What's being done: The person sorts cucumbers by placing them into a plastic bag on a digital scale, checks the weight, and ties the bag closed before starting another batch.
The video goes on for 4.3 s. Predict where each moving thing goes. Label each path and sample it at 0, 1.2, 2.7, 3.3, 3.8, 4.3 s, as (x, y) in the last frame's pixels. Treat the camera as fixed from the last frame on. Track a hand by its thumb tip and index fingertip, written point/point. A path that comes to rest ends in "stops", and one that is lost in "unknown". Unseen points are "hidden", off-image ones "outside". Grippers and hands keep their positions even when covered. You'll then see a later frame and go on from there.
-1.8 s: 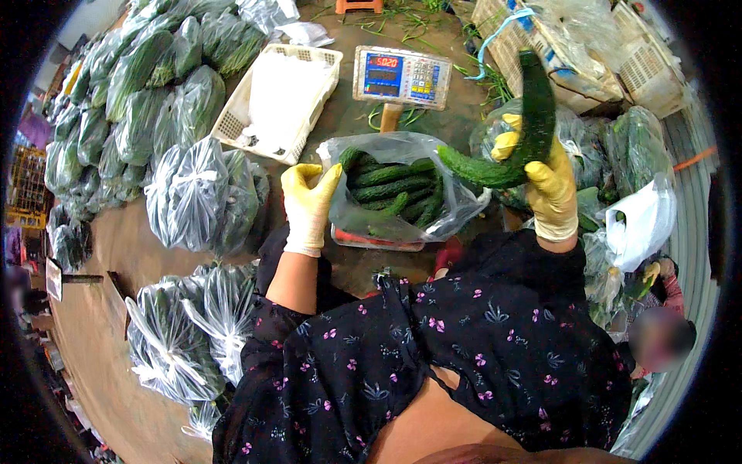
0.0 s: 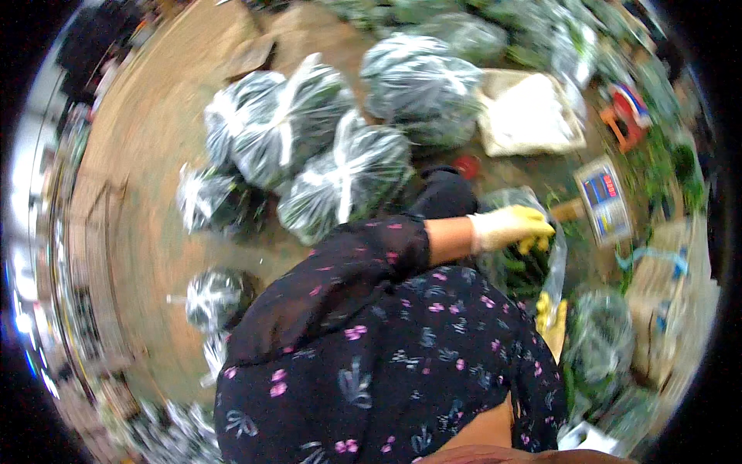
clear bag of cucumbers: (519, 249) (484, 277) (430, 226) (401, 251) (401, 219) (425, 213)
left hand: (548, 233)/(541, 245) (626, 401)/(664, 398) (350, 171)/(350, 178) (360, 273)/(416, 251) (394, 114)/(401, 108) (427, 96)/(418, 92)

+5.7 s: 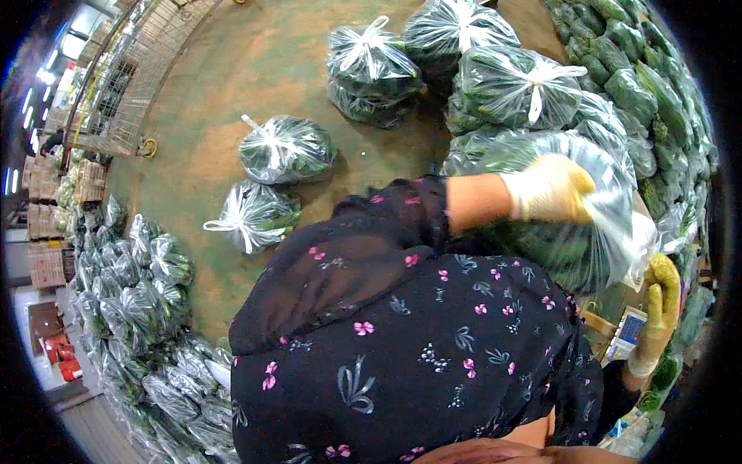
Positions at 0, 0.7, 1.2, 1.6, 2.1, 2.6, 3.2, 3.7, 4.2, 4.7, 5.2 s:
clear bag of cucumbers: (551, 215) (246, 190) (261, 176) hidden hidden hidden hidden hidden hidden hidden hidden
empty translucent plastic bag: hidden hidden hidden hidden hidden (628, 230) (641, 264) (667, 268) (655, 260) (641, 260) (634, 271)
left hand: (587, 219)/(577, 201) (228, 175)/(222, 183) (337, 182)/(326, 181) (600, 223)/(594, 218) (600, 210)/(605, 206) (605, 212)/(612, 202) (654, 251)/(649, 246) (679, 248)/(676, 244) (675, 231)/(671, 232) (658, 253)/(656, 252) (615, 301)/(615, 294)
right hand: (654, 289)/(657, 265) (661, 256)/(657, 247) (618, 305)/(613, 305) (578, 333)/(572, 332) (551, 331)/(545, 332) unknown

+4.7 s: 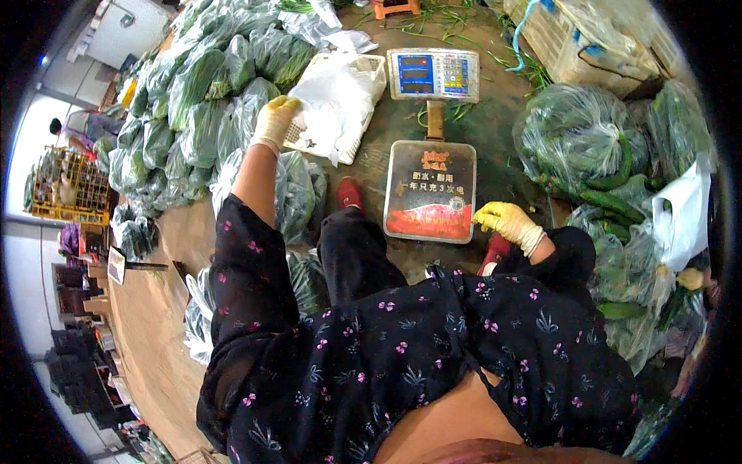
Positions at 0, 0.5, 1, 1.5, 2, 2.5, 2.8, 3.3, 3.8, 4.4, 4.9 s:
empty translucent plastic bag: (330, 99) (345, 109) (368, 117) (387, 114) (389, 136) (391, 123) (345, 64) (311, 107) (341, 89) (341, 89) hidden
translucent plastic bag with handles: hidden hidden hidden hidden hidden (318, 115) (282, 101) (226, 88) (295, 119) (295, 136) (346, 52)
left hand: (298, 102)/(302, 99) (378, 152)/(371, 155) (394, 169)/(396, 166) (330, 128)/(331, 126) (340, 78)/(313, 81) (305, 107)/(304, 110) (261, 97)/(261, 94) (183, 62)/(182, 55) (310, 104)/(309, 97) (270, 119)/(274, 122) (295, 90)/(309, 47)
right hand: (478, 219)/(478, 220) (457, 203)/(455, 208) (377, 138)/(372, 131) (396, 118)/(391, 113) (416, 182)/(405, 177) (407, 121)/(401, 116) (317, 43)/(317, 33) (308, 122)/(302, 110) (374, 140)/(367, 131) (417, 187)/(412, 178) (484, 199)/(479, 184)

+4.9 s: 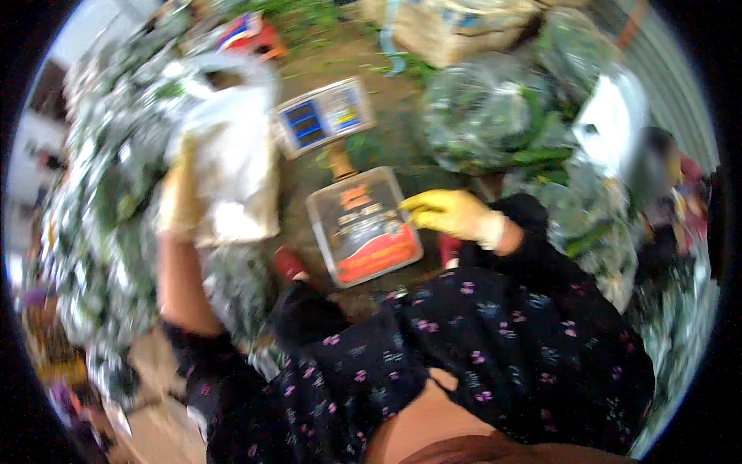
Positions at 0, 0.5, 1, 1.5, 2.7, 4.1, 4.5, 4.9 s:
curved cucumber: (534, 114) (534, 114) (534, 114) (534, 114) (534, 114) (490, 108) (355, 234) (378, 200)
translucent plastic bag with handles: (230, 133) (332, 253) (438, 281) (418, 232) (411, 245) (376, 205) (359, 215) (360, 206)
left hand: (197, 194)/(192, 143) (206, 243)/(270, 209) (236, 277)/(236, 274) (357, 273)/(351, 253) (300, 264)/(334, 268) (328, 187)/(343, 178) (283, 217)/(294, 193) (292, 210)/(306, 207)
right hand: (419, 221)/(408, 207) (424, 226)/(398, 214) (446, 221)/(431, 217) (411, 285)/(406, 254) (441, 209)/(439, 177) (485, 93)/(480, 80) (354, 228)/(345, 217) (392, 219)/(381, 201)

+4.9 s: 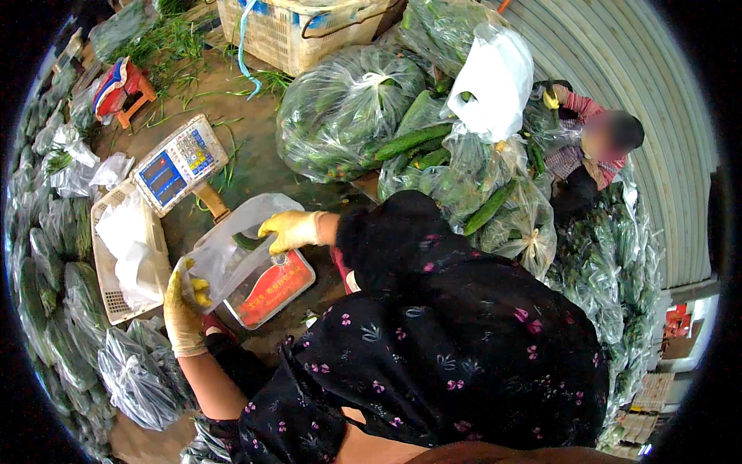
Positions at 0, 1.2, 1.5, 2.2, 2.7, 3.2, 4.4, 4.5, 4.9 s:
curved cucumber: (247, 241) (228, 261) (228, 261) (228, 261) hidden hidden hidden hidden hidden
translucent plastic bag with handles: (235, 249) (242, 236) (233, 247) (238, 251) (246, 257) (239, 263) (239, 260) (228, 271) (232, 271)
long straight cucumber: (410, 142) (391, 117) (311, 148) (254, 244) hidden hidden hidden hidden hidden
stack of white plastic bags: (493, 84) (493, 84) (493, 84) (493, 84) (493, 84) (501, 80) hidden hidden (492, 33)
left hand: (171, 272)/(185, 264) (173, 260)/(184, 246) (180, 264)/(195, 249) (158, 275)/(169, 265) (176, 270)/(186, 269) (185, 277)/(196, 277) (196, 281)/(198, 285) (192, 287)/(194, 290) (183, 293)/(192, 293)
right hand: (274, 251)/(260, 235) (401, 109)/(395, 91) (358, 106)/(331, 101) (274, 236)/(276, 214) (374, 192)/(367, 173) (474, 113)/(501, 90) unknown

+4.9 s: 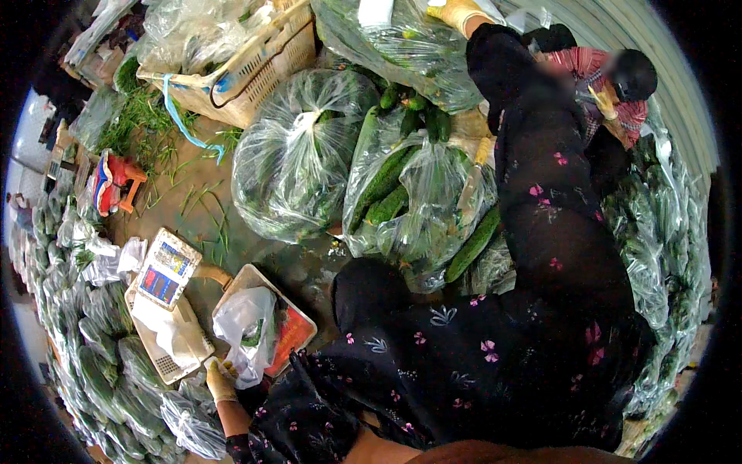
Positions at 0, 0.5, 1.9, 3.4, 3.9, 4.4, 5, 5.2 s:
translucent plastic bag with handles: (247, 333) (247, 331) (249, 323) (231, 334) (208, 378) (215, 398) (232, 407) (230, 403)
stack of white plastic bags: (400, 9) (434, 12) stops
clear bag of cucumbers: (572, 158) (572, 158) (548, 258) (518, 205) (524, 217) (351, 302) (227, 389) (226, 386)
left hand: (211, 362)/(218, 359) (210, 355)/(218, 352) (205, 341)/(213, 337) (183, 379)/(186, 371) (149, 399)/(154, 395) (205, 431)/(210, 426) (246, 446)/(246, 442) (240, 455)/(237, 453)
right hand: (424, 12)/outside (438, 119)/(454, 108) (607, 186)/(614, 162) (558, 132)/(558, 118) (619, 122)/(619, 109) (413, 69)/outside (155, 303)/(150, 306) (188, 329)/(183, 324)

